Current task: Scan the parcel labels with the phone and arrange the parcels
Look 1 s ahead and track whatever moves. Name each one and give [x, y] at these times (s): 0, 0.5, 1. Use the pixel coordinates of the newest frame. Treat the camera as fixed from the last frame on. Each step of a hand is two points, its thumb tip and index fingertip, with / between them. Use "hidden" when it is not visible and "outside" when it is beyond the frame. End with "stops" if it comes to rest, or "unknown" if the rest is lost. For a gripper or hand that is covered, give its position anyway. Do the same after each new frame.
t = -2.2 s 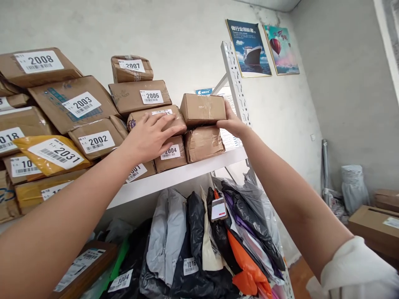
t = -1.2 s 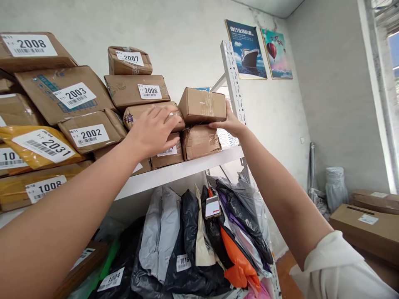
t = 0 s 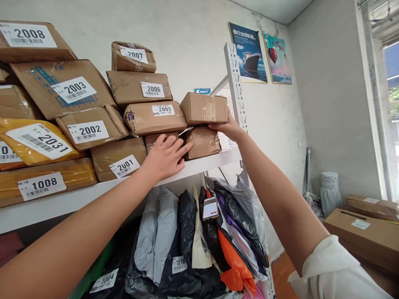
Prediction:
left hand: [184, 158]/[193, 143] [168, 132]/[179, 118] [133, 137]/[149, 120]

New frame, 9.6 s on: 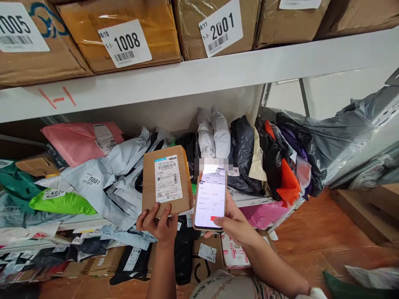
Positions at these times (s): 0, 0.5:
smartphone: [211, 196] [251, 197]
cardboard box with blue lettering: [166, 180] [184, 181]
left hand: [172, 205]/[170, 210] [184, 206]/[184, 215]
right hand: [213, 222]/[214, 183] [251, 222]/[254, 183]

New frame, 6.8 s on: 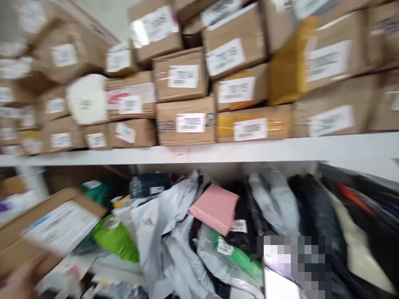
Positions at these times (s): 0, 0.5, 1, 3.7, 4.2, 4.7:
smartphone: hidden outside outside outside [307, 198] hidden
brown cardboard box with white shipping label: hidden [251, 219] [284, 212] hidden [273, 222] hidden

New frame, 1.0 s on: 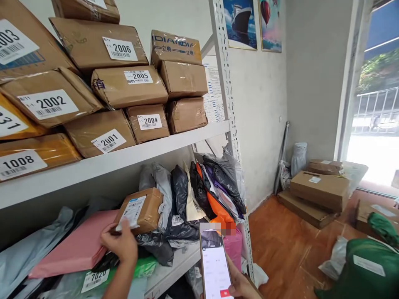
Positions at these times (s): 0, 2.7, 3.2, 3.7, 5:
plain taped cardboard box: [185, 79] [185, 79] [185, 79] [185, 79] [198, 82]
smartphone: [216, 264] [143, 267] [169, 187] hidden [170, 192]
brown cardboard box with white shipping label: [139, 212] hidden [129, 226] hidden [247, 84]
right hand: [231, 298]/[211, 245] [133, 295]/[142, 242] [164, 185]/[163, 187] [187, 203]/[186, 184] [248, 99]/[271, 91]

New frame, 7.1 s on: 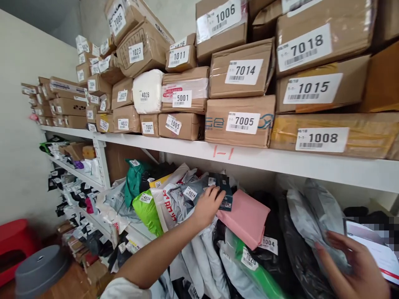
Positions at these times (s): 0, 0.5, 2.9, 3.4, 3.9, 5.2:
smartphone: [373, 248] [373, 248] outside hidden hidden outside
small dark teal box: [219, 191] [209, 181] [200, 183] [191, 175] [249, 193] [294, 242]
left hand: [215, 202]/[224, 191] [207, 193]/[201, 178] [228, 204]/[209, 192] [203, 184]/[187, 173] [248, 193]/[253, 193] [275, 219]/[275, 209]
right hand: [314, 247]/[324, 234] [352, 279]/[368, 271] unknown

